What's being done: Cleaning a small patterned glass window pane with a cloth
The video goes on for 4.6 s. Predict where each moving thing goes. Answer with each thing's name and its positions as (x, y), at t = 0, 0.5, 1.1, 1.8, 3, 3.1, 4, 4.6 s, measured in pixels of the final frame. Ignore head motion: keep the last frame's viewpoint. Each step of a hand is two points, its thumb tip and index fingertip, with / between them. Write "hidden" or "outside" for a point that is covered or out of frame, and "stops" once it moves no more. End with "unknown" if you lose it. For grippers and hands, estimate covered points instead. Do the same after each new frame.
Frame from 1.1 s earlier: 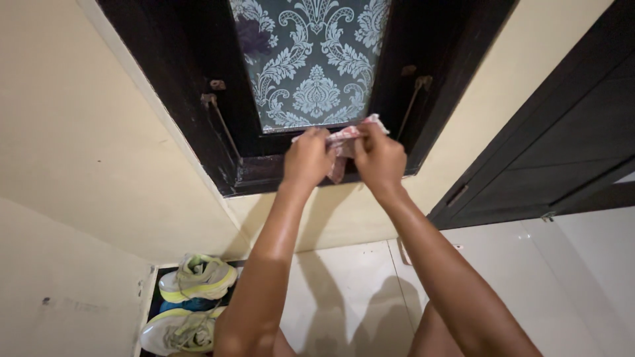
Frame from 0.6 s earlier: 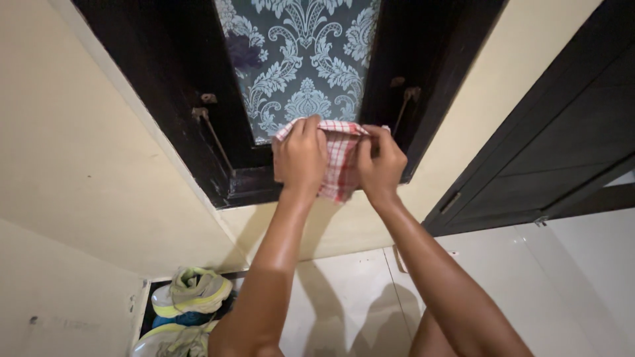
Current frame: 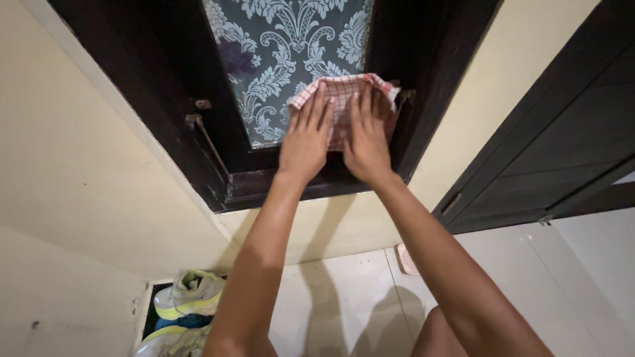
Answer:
red and white checkered cloth: (342, 107) (344, 86) (344, 71) (349, 90) (360, 44) (362, 43) (275, 39) (221, 22)
left hand: (324, 133)/(333, 100) (343, 106)/(343, 62) (340, 103)/(341, 59) (339, 116)/(348, 79) (353, 69)/(354, 26) (354, 66)/(361, 25) (279, 67)/(263, 23) (221, 58)/(204, 16)
right hand: (345, 134)/(354, 93) (346, 103)/(362, 67) (344, 93)/(360, 49) (345, 125)/(358, 82) (358, 68)/(389, 26) (359, 65)/(391, 28) (286, 62)/(285, 10) (222, 61)/(212, 2)

